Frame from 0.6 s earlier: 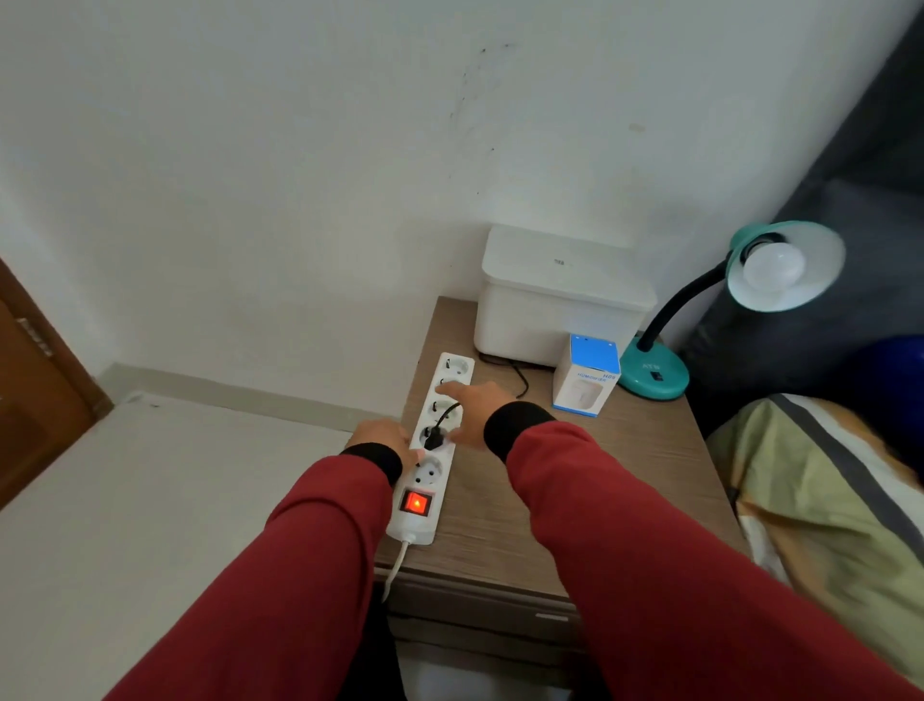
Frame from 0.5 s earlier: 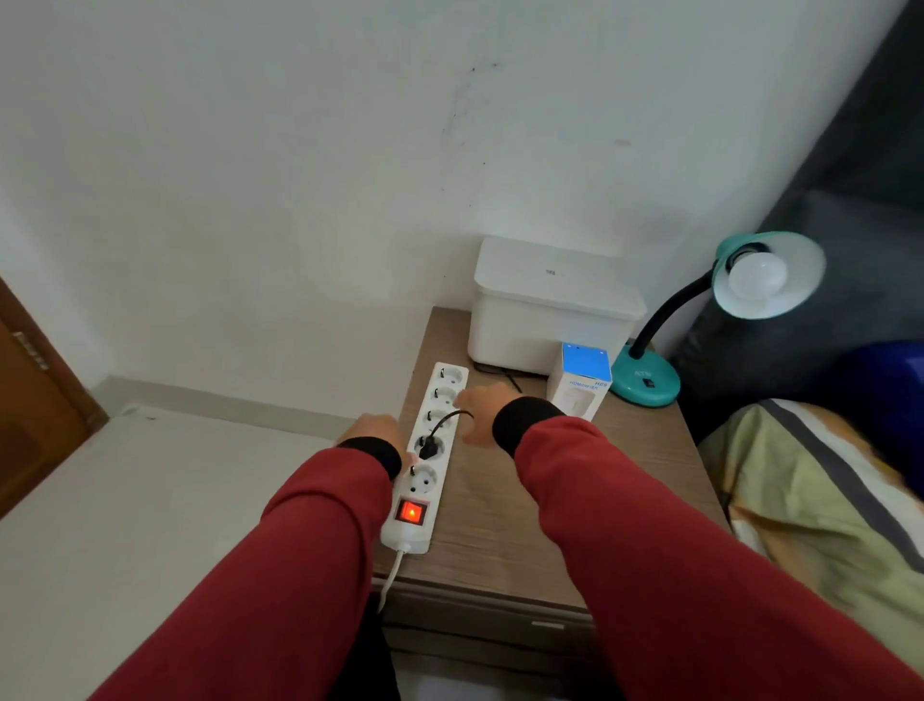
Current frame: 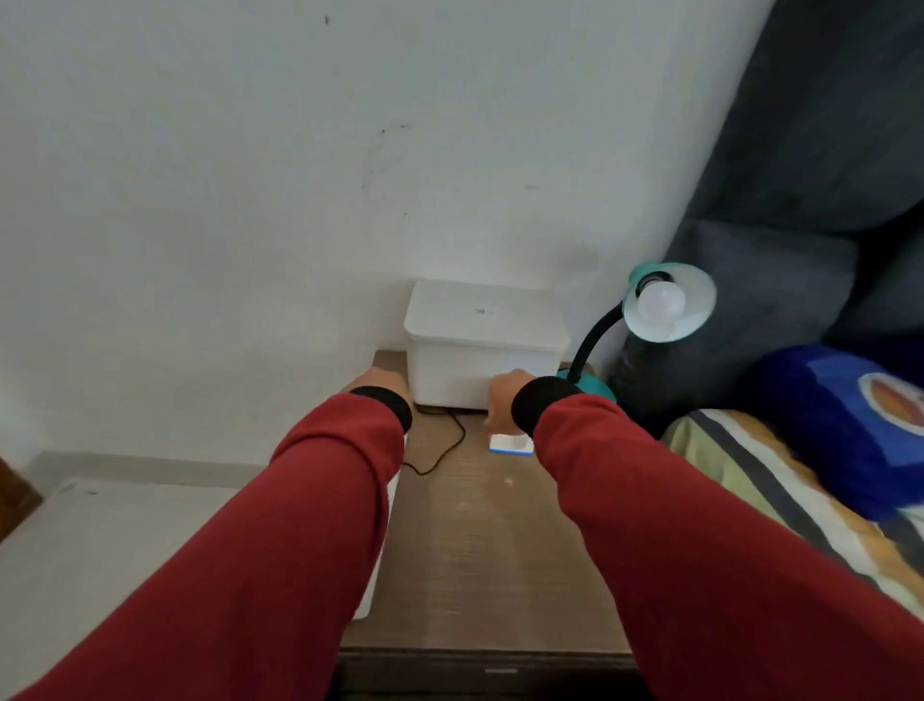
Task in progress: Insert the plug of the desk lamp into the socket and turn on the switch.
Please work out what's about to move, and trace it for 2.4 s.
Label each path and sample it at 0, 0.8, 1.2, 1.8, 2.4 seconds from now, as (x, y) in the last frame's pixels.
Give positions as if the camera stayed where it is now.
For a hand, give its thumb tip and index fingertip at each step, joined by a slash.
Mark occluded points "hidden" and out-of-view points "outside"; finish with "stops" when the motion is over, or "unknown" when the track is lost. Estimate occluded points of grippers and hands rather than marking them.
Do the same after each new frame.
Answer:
left hand: (402, 407)/(387, 402) (586, 380)/(568, 371) (582, 411)/(575, 398) (575, 411)/(569, 404) (564, 414)/(567, 409)
right hand: (488, 408)/(497, 401) (626, 403)/(633, 403) (599, 420)/(595, 405) (593, 417)/(583, 408) (606, 422)/(588, 399)

